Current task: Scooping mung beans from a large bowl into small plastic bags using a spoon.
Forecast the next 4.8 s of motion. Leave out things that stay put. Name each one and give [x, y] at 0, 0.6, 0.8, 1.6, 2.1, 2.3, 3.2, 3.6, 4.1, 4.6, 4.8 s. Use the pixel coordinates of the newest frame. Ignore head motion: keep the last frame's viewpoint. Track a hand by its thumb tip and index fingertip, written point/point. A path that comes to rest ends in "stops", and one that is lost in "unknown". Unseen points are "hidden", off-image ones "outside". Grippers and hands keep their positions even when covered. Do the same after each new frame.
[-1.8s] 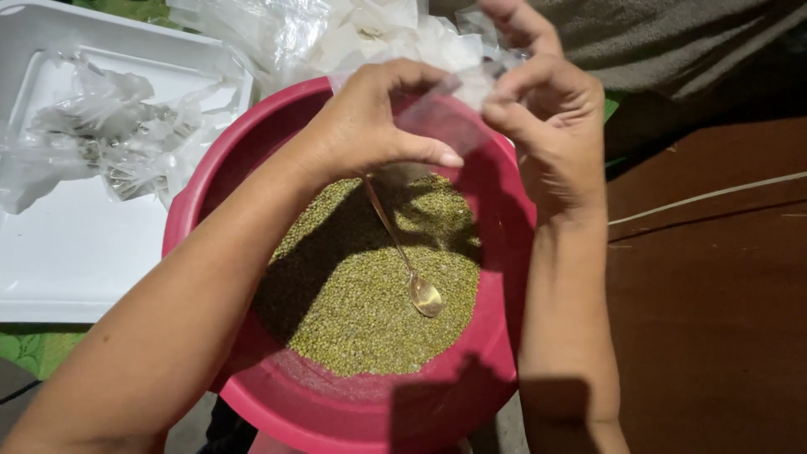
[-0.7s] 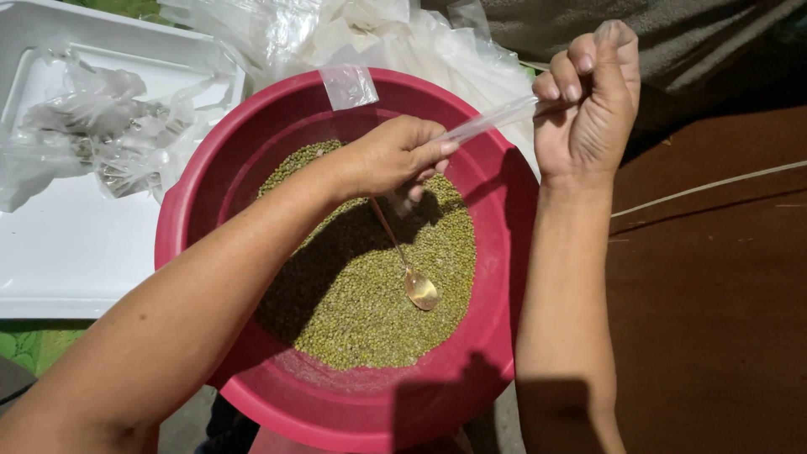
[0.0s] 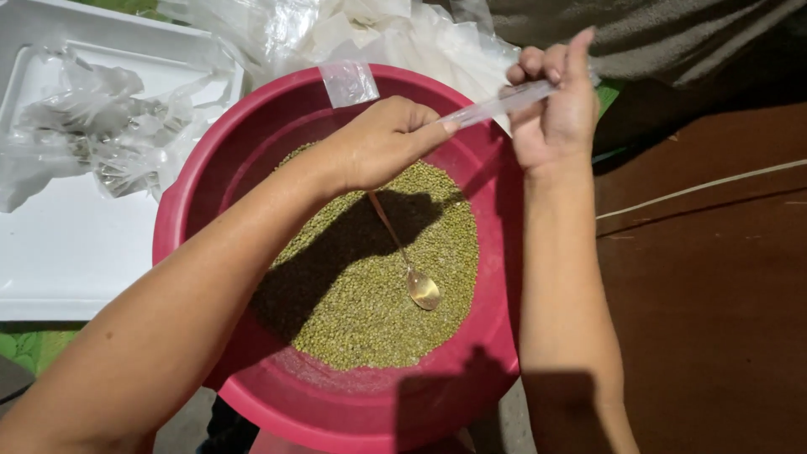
long gold spoon: [405, 256] [405, 256] [405, 256] [405, 256] [405, 256] [405, 256] [405, 256] [405, 256] [402, 256] [421, 200] [392, 186]
small clear plastic bag: [460, 120] [388, 80] [384, 117] [384, 93] [409, 91] [414, 88] [244, 52] [170, 143] [78, 258] stops
small clear plastic bag: [347, 77] [347, 77] [347, 77] [347, 77] [347, 77] [347, 77] [347, 77] [347, 77] [390, 23] [362, 69] [356, 72]
left hand: [462, 128]/[414, 153] [410, 36]/[402, 30] [419, 60]/[413, 68] [392, 70]/[395, 68] [416, 76]/[408, 82] [424, 73]/[415, 99] [225, 73]/[232, 59] [261, 74]/[264, 19] [390, 40]/[371, 44] [379, 77]/[380, 41] [381, 89]/[362, 56]
right hand: [590, 30]/[551, 80] [399, 132]/[403, 130] [412, 124]/[418, 120] [426, 88]/[430, 63] [427, 86]/[425, 86] [421, 79]/[427, 81] [407, 122]/[409, 128] [409, 131]/[415, 131] [378, 196]/[389, 197] [417, 117]/[410, 130] [415, 102]/[407, 121]

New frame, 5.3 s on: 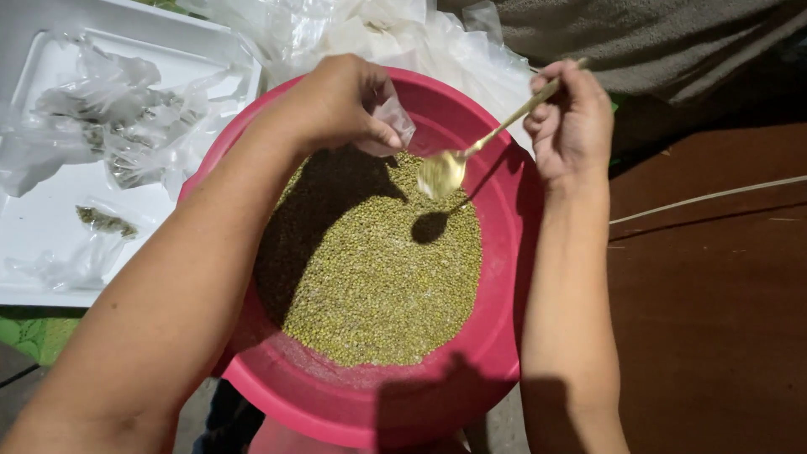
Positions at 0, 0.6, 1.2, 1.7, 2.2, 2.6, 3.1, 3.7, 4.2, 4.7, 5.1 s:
long gold spoon: [489, 136] [528, 102] [528, 102] [530, 104] [534, 101] [537, 95] [545, 93] [544, 95] [552, 82] [554, 75] [553, 84]
small clear plastic bag: [388, 124] [420, 157] [415, 148] [406, 148] [408, 143] [408, 143] [412, 136] [410, 129] [417, 124] [425, 119] [417, 111]
left hand: [400, 151]/[397, 123] [434, 179]/[429, 154] [429, 171]/[425, 139] [416, 150]/[427, 121] [416, 146]/[431, 107] [416, 148]/[431, 105] [422, 135]/[430, 90] [422, 128]/[426, 80] [426, 135]/[433, 81] [430, 129]/[437, 75] [416, 127]/[428, 68]
right hand: [561, 64]/[548, 75] [644, 61]/[626, 69] [652, 57]/[628, 68] [650, 57]/[627, 67] [655, 56]/[630, 66] [666, 59]/[641, 66] [675, 61]/[650, 67] [684, 56]/[654, 65] [698, 59]/[671, 64] [712, 56]/[674, 56] [708, 56]/[669, 59]

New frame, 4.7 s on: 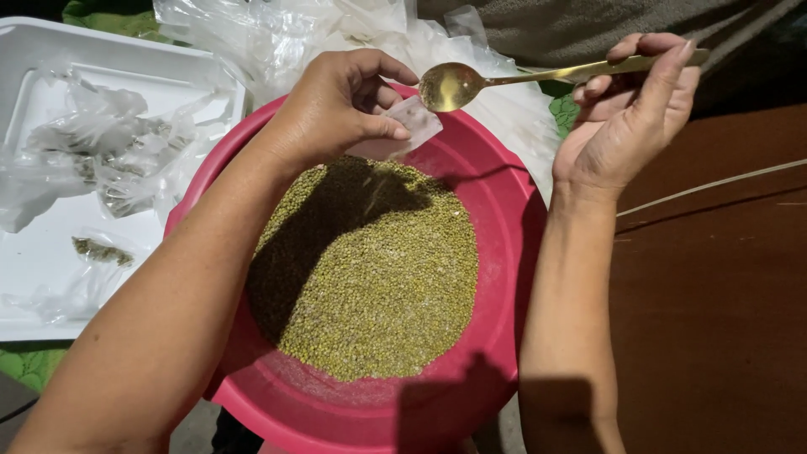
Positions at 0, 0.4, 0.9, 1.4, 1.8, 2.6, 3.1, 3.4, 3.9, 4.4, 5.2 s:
long gold spoon: [527, 78] [528, 87] [409, 181] [499, 102] [494, 103] [483, 76] [442, 142] [414, 165] [515, 91] [526, 76] [411, 256]
small clear plastic bag: [403, 130] [396, 122] [357, 127] [377, 136] [385, 145] [377, 123] [369, 113] [371, 114] [381, 124] [382, 111] [436, 118]
left hand: [411, 139]/[415, 84] [398, 137]/[405, 78] [352, 144]/[370, 89] [370, 155]/[387, 93] [384, 159]/[398, 102] [376, 135]/[395, 72] [373, 114]/[378, 49] [370, 118]/[380, 53] [378, 127]/[391, 64] [384, 113]/[386, 50] [457, 120]/[450, 53]
right hand: [686, 49]/[650, 50] [683, 49]/[646, 53] [438, 111]/[428, 122] [598, 57]/[581, 66] [596, 54]/[577, 64] [610, 37]/[584, 42] [502, 66]/[494, 79] [452, 98]/[440, 107] [634, 58]/[614, 63] [668, 40]/[635, 46] [473, 85]/[476, 93]

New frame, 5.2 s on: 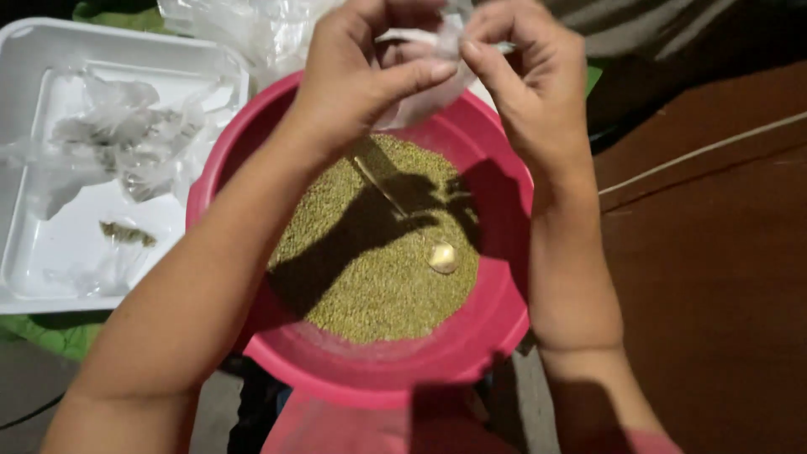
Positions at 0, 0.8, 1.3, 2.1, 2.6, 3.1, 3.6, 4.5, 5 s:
small clear plastic bag: [431, 78] [452, 90] [458, 69] [423, 69] [390, 86] [387, 83] [402, 75] [265, 26] hidden
left hand: [450, 78]/[441, 15] [467, 101]/[476, 117] [442, 83]/[428, 118] [385, 90]/[378, 88] [407, 84]/[403, 83] [399, 74]/[400, 71] [409, 73]/[411, 78] [262, 84]/[258, 48] [262, 40]/[213, 16]
right hand: [464, 44]/[467, 52] [490, 6]/[487, 8] outside [436, 70]/[442, 76] [402, 84]/[401, 82] [426, 59]/[439, 41] [414, 86]/[412, 86] [402, 96]/[397, 75] [386, 173]/[374, 145]

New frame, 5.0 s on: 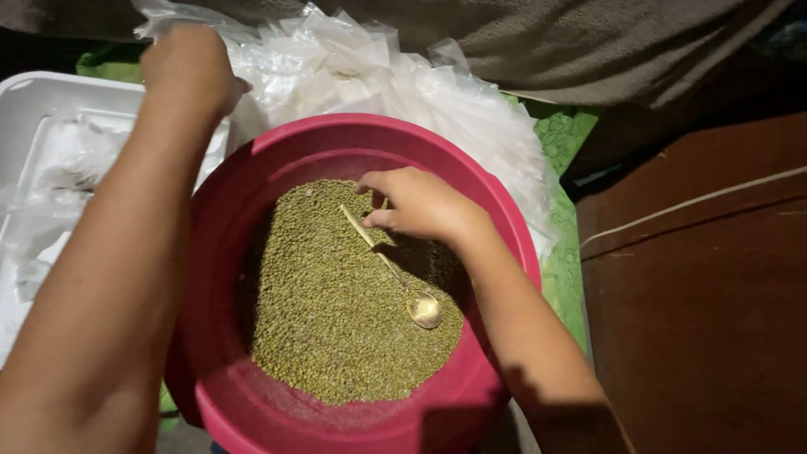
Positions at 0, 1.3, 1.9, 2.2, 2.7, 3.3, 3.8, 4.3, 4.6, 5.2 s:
long gold spoon: [396, 274] [396, 274] [396, 274] [396, 274] [396, 274] [396, 274] [396, 274] [402, 281] [399, 247] [415, 196]
small clear plastic bag: hidden hidden [234, 30] [273, 12] [430, 149] [373, 169] [357, 171] [317, 172] [310, 177] [309, 190]
left hand: [254, 91]/[208, 69] [299, 56]/[267, 52] outside/[173, 11] outside [392, 203]/[388, 199] [399, 113]/[379, 100] [386, 130]/[382, 137] [359, 124]/[335, 106] [353, 115]/[342, 115] [353, 164]/[356, 136]
right hand: [367, 224]/[357, 195] [372, 225]/[368, 191] [369, 215]/[364, 181] [359, 163]/[345, 159] [448, 92]/[428, 94] [393, 128]/[396, 112] [406, 126]/[410, 121] [370, 229]/[354, 215] [367, 183]/[374, 200] [452, 103]/[441, 107]

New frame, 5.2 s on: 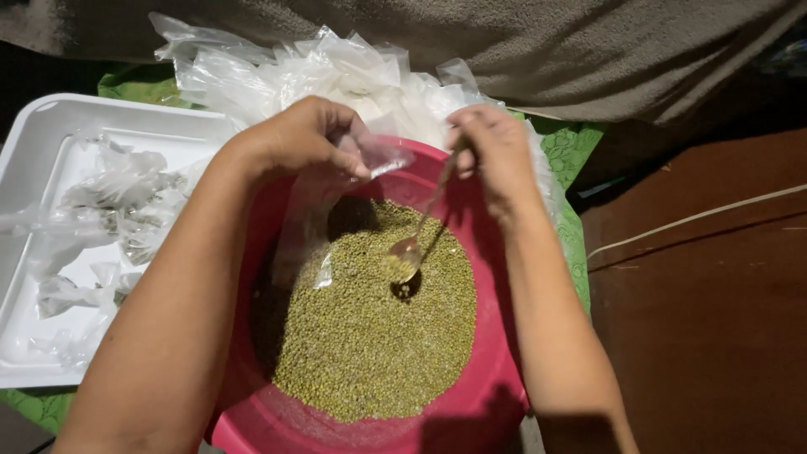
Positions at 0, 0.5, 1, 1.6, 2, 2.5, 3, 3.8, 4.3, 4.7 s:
long gold spoon: [427, 214] [480, 129] [473, 111] [396, 309] stops
small clear plastic bag: [323, 208] [323, 213] [333, 215] [347, 212] [400, 194] [412, 168] [419, 157] [458, 145] [438, 135] [391, 160]
left hand: [367, 183]/[369, 155] [362, 191]/[378, 169] [377, 177]/[387, 166] [390, 188]/[404, 159] [418, 210]/[452, 176] [448, 197]/[463, 177] [445, 156]/[439, 181] [449, 156]/[432, 182] [407, 144]/[385, 137] [417, 136]/[408, 142]
right hand: [463, 124]/[452, 127] [594, 90]/[582, 90] [617, 85]/[593, 92] [409, 163]/[408, 155] [420, 167]/[428, 173] [439, 148]/[451, 151] [532, 93]/[528, 96] [486, 103]/[457, 133] [503, 105]/[507, 121] [377, 185]/[368, 161]

